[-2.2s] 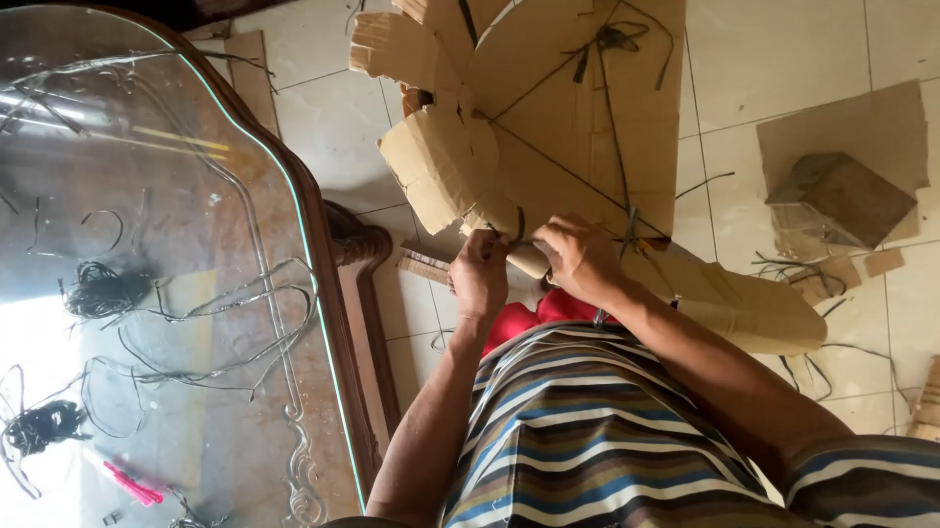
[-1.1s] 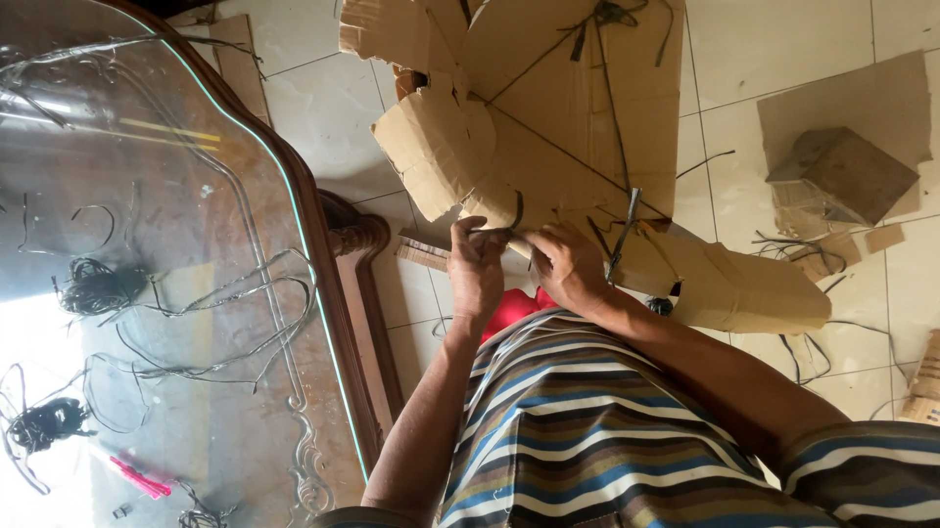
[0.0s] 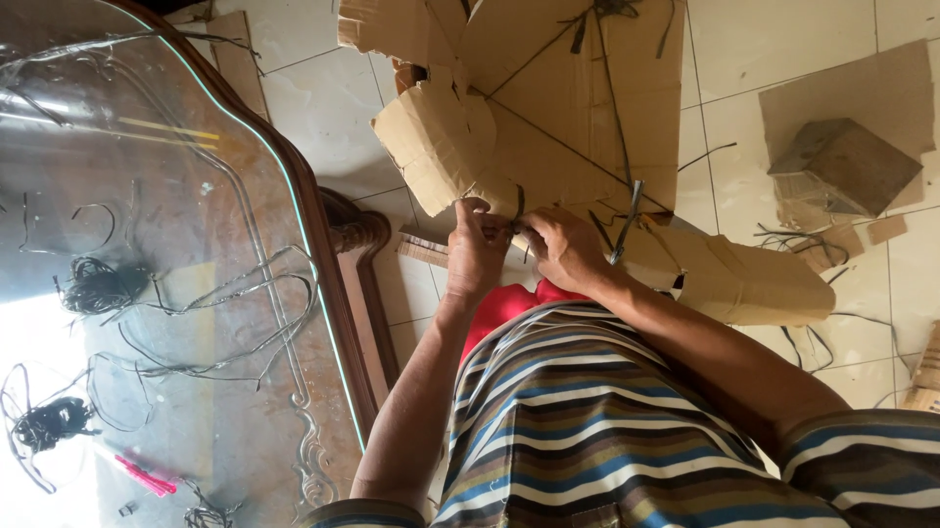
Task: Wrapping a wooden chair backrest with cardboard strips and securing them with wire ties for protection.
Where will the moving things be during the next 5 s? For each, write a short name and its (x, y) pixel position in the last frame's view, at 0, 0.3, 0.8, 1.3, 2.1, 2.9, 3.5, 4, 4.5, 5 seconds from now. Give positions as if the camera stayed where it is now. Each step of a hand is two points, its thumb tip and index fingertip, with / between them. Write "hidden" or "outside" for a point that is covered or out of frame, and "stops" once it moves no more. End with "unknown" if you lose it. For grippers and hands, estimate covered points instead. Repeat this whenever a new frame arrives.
short black plastic tie string: (517, 220) (513, 218) (521, 215) (519, 218) hidden hidden hidden (453, 176) stops
corrugated cardboard wrapping strip: (433, 142) (433, 142) (433, 142) (433, 142) (414, 129) (422, 119) (435, 107) (437, 136) (440, 140) (437, 154)
left hand: (508, 233)/(487, 208) (508, 235)/(489, 219) (510, 239)/(492, 226) (502, 252)/(488, 243) (423, 295)/(418, 286) (364, 91)/(323, 69) (424, 49)/(390, 18) (417, 44)/(383, 12) (418, 47)/(382, 12) (416, 37)/(380, 3)
right hand: (523, 231)/(518, 229) (518, 233)/(513, 217) (534, 179)/(524, 199) (530, 173)/(525, 193) (424, 174)/(436, 151) (429, 161)/(439, 126) (427, 165)/(442, 124) (449, 79)/(469, 99) (453, 62)/(454, 111) (459, 80)/(443, 129)

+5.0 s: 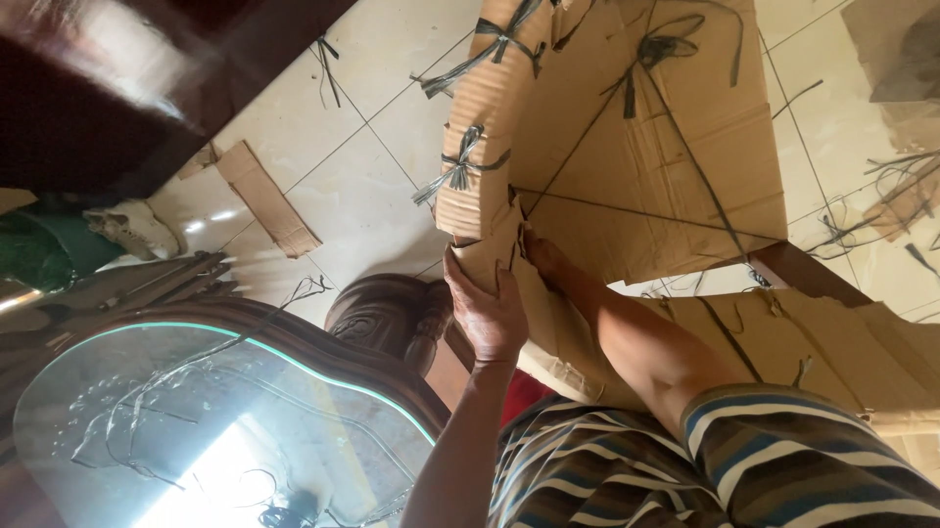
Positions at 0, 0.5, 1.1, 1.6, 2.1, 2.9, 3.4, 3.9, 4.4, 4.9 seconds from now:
long grey-black plastic tie string: (228, 343) (228, 343) (228, 343) (228, 343) (271, 378) (338, 386) (425, 319) (537, 234) (574, 362) (558, 357)
corrugated cardboard wrapping strip: (538, 323) (545, 324) (546, 364) stops
left hand: (498, 266)/(449, 243) (505, 267)/(454, 241) (452, 341)/(403, 322) (274, 335)/(245, 318) (282, 387)/(278, 389) (305, 409)/(301, 410) (276, 422)/(274, 412) (255, 456)/(203, 465) (549, 421)/(552, 402) (536, 401)/(547, 402)
right hand: (526, 222)/(519, 262) (540, 258)/(534, 242) (569, 196)/(575, 178) (526, 232)/(510, 214) (414, 341)/(399, 336) (394, 392)/(408, 399) (623, 204)/(616, 215) (719, 218)/(706, 219) (632, 332)/(632, 340) (604, 369)/(591, 364)

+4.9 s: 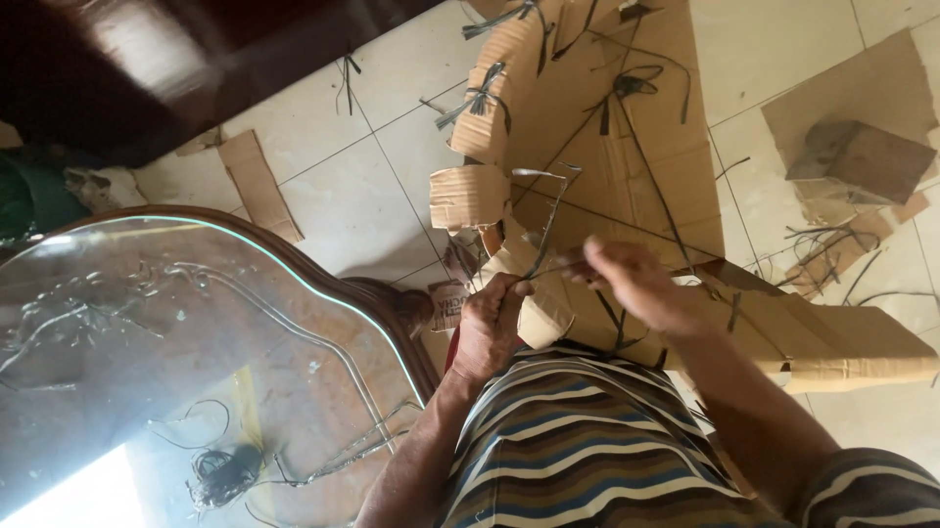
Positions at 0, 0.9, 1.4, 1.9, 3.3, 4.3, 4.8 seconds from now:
long grey-black plastic tie string: (540, 264) (530, 274) (546, 270) (541, 282) (534, 327) (528, 315) (511, 317)
left hand: (521, 286)/(530, 292) (516, 259)/(519, 244) (516, 269)/(495, 232) (544, 296)/(535, 301) (509, 349)/(517, 355) (468, 259)/(481, 261) (469, 319)/(477, 330)
right hand: (582, 246)/(568, 267) (513, 285)/(499, 288) (529, 253)/(522, 257) (557, 220)/(567, 231) (462, 222)/(473, 243) (487, 222)/(492, 228) (515, 213)/(511, 212)

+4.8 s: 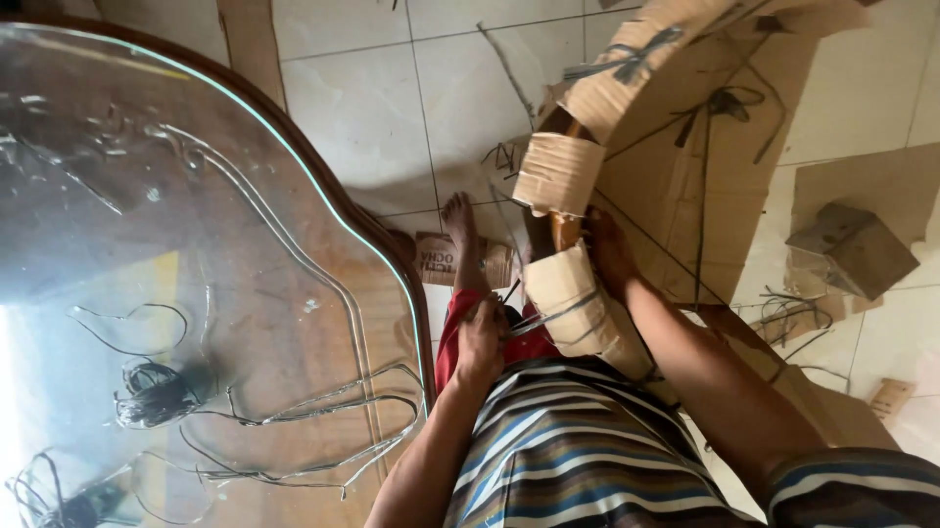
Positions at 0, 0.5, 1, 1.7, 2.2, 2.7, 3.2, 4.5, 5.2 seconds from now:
long grey-black plastic tie string: (546, 315) (538, 289) (549, 320) (593, 284) (631, 275) (621, 291) (709, 303) (640, 323) (659, 301)
corrugated cardboard wrapping strip: (570, 301) (569, 296) (571, 294) (603, 292) stops
left hand: (495, 300)/(500, 315) (493, 308)/(502, 325) (497, 311)/(507, 331) (535, 326)/(538, 345) (618, 342)/(622, 333) (620, 335)/(613, 326) (622, 333)/(615, 334) (613, 329)/(609, 325) (620, 323)/(625, 321)
right hand: (590, 207)/(577, 201) (592, 322)/(589, 277) (584, 320)/(580, 313) (650, 279)/(646, 287) (650, 281)/(646, 298) (655, 296)/(640, 317) (869, 337)/(819, 353) (672, 452)/(677, 446) (661, 312)/(642, 316)

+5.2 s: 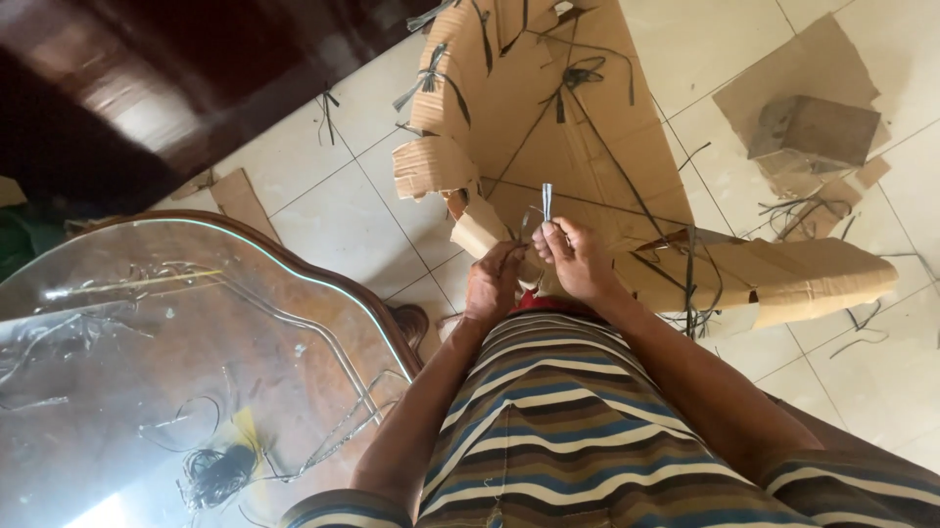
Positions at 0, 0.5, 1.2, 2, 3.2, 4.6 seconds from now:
long grey-black plastic tie string: (540, 220) (510, 243) (490, 245) (472, 242) (472, 250) (486, 261)
left hand: (522, 251)/(529, 249) (506, 257)/(512, 262) (502, 250)/(510, 265) (492, 245)/(495, 260) (462, 238)/(467, 241) (479, 270)/(486, 284)
right hand: (544, 226)/(537, 238) (510, 250)/(512, 255) (503, 243)/(500, 235) (514, 268)/(506, 257) (505, 263)/(505, 268) (501, 232)/(498, 249)

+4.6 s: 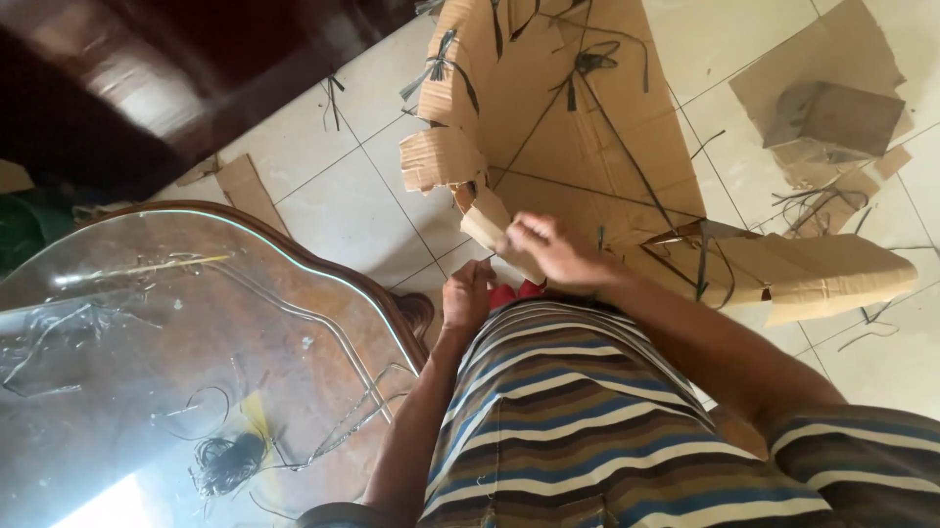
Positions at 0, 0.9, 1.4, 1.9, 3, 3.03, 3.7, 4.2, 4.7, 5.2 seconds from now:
long grey-black plastic tie string: (493, 255) (506, 235) (501, 230) (493, 232) (486, 243) (486, 243) (493, 254) (496, 256) (492, 247) (500, 246)
left hand: (487, 263)/(493, 278) (500, 234)/(504, 231) (514, 245)/(511, 236) (496, 238)/(487, 228) (492, 253)/(475, 227) (492, 253)/(474, 227) (490, 251)/(499, 257) (489, 242)/(498, 256) (485, 242)/(494, 261) (472, 259)/(487, 268)
right hand: (510, 226)/(506, 243) (537, 215)/(538, 230) (506, 217)/(496, 216) (500, 245)/(503, 220) (494, 241)/(495, 239) (495, 244)/(496, 242) (500, 252)/(495, 245) (497, 243)/(501, 244) (495, 247)/(499, 245) (524, 231)/(523, 224)

